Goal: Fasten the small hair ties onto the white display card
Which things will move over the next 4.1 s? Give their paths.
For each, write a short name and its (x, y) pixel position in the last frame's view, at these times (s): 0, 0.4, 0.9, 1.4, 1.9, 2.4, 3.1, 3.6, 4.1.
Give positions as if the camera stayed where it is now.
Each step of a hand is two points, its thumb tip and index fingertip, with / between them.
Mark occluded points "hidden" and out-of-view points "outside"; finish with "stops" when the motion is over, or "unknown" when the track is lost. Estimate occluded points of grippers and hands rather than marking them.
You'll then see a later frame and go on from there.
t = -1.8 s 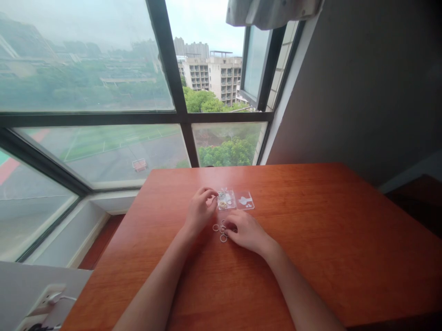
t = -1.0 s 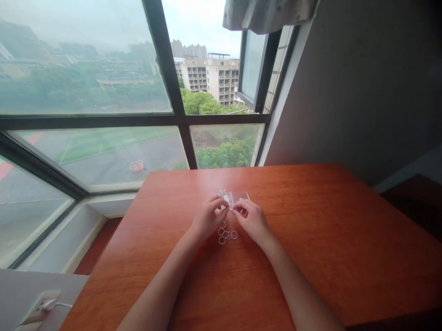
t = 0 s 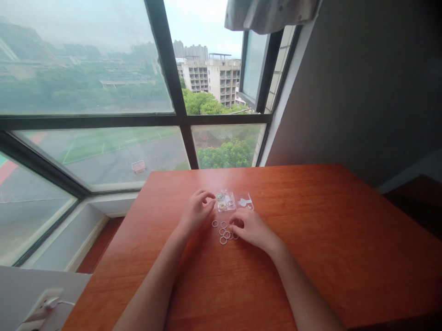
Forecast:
small white hair tie: (227, 234) (227, 234) (227, 233) (232, 213) (234, 209) (227, 202) hidden hidden hidden
small white hair tie: (222, 232) (222, 232) (222, 232) (222, 232) (222, 232) (222, 232) (222, 232) (223, 231) (229, 217)
left hand: (213, 201)/(215, 201) (213, 202)/(215, 201) (214, 202)/(216, 202) (223, 205)/(225, 206) (231, 210)/(232, 212) (224, 203)/(225, 204) (211, 202)/(212, 202) (211, 203)/(213, 203) (217, 203)/(219, 203)
right hand: (233, 226)/(231, 228) (231, 234)/(229, 234) (231, 233)/(230, 235) (236, 215)/(237, 217) (239, 210)/(239, 212) (240, 211)/(238, 212) (229, 224)/(227, 226) (226, 232)/(225, 231) (232, 217)/(232, 219)

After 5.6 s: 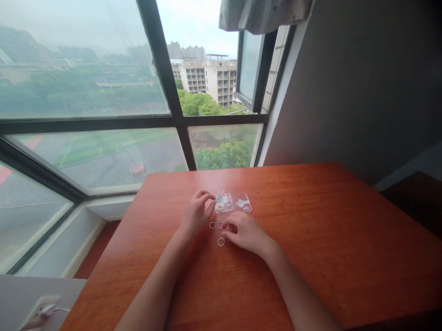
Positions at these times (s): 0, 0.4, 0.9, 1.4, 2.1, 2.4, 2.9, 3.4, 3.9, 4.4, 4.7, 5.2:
small white hair tie: (221, 242) (222, 242) (227, 222) (226, 206) (228, 204) hidden hidden hidden hidden hidden hidden hidden
small white hair tie: (213, 225) (213, 225) (213, 225) (213, 225) (213, 225) (213, 225) (212, 227) (225, 215) (230, 211) (230, 209) (227, 207) hidden
left hand: (214, 202)/(216, 201) (213, 202)/(214, 201) (222, 208)/(224, 209) (224, 206)/(224, 206) (221, 204)/(224, 202) (209, 210)/(210, 212) (208, 224)/(212, 228) (222, 216)/(222, 220) (224, 213)/(226, 215) (225, 210)/(226, 212) (226, 205)/(227, 206) (217, 202)/(219, 202)
right hand: (226, 233)/(224, 231) (223, 244)/(224, 242) (229, 221)/(229, 225) (237, 212)/(235, 209) (237, 213)/(233, 211) (233, 217)/(230, 219) (233, 218)/(230, 220) (229, 218)/(226, 220) (234, 213)/(232, 216) (234, 212)/(232, 214) (234, 215)/(231, 217) (235, 215)/(232, 218)

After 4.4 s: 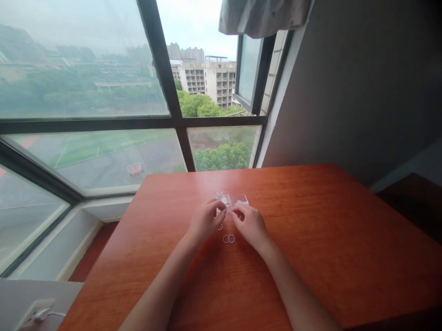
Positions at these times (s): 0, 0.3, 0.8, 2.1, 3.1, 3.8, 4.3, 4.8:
small white hair tie: (231, 238) (231, 238) (231, 238) (231, 229) (223, 204) hidden hidden hidden
small white hair tie: (226, 239) (226, 239) (226, 239) (226, 239) (226, 239) (226, 238) (228, 240) (231, 211)
left hand: (224, 212)/(224, 214) (224, 206)/(226, 207) (216, 204)/(218, 203) (213, 208)/(217, 206) (219, 201)/(221, 201) (213, 203)/(216, 202) (213, 203)/(216, 202) (227, 212)/(230, 213)
right hand: (233, 213)/(231, 215) (233, 216)/(230, 218) (234, 217)/(231, 219) (235, 227)/(234, 229) (234, 216)/(232, 218) (227, 240)/(228, 235) (229, 241)/(229, 239) (235, 212)/(235, 214)

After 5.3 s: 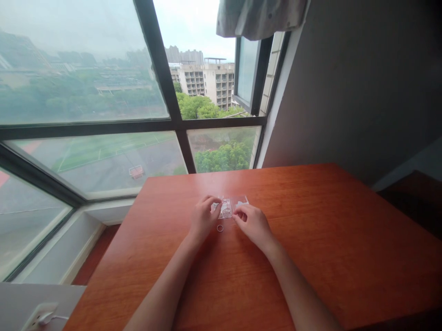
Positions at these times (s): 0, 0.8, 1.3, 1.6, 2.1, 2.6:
small white hair tie: (220, 228) (221, 229) (222, 229) (224, 226) (232, 211) hidden
left hand: (220, 205)/(222, 205) (216, 205)/(219, 203) (216, 207)/(220, 205) (217, 206)/(220, 205) (228, 212)/(231, 213) (220, 201)/(219, 195)
right hand: (235, 216)/(234, 218) (224, 228)/(225, 225) (226, 229)/(225, 229) (228, 225)/(226, 226) (236, 213)/(234, 214) (238, 213)/(236, 215)

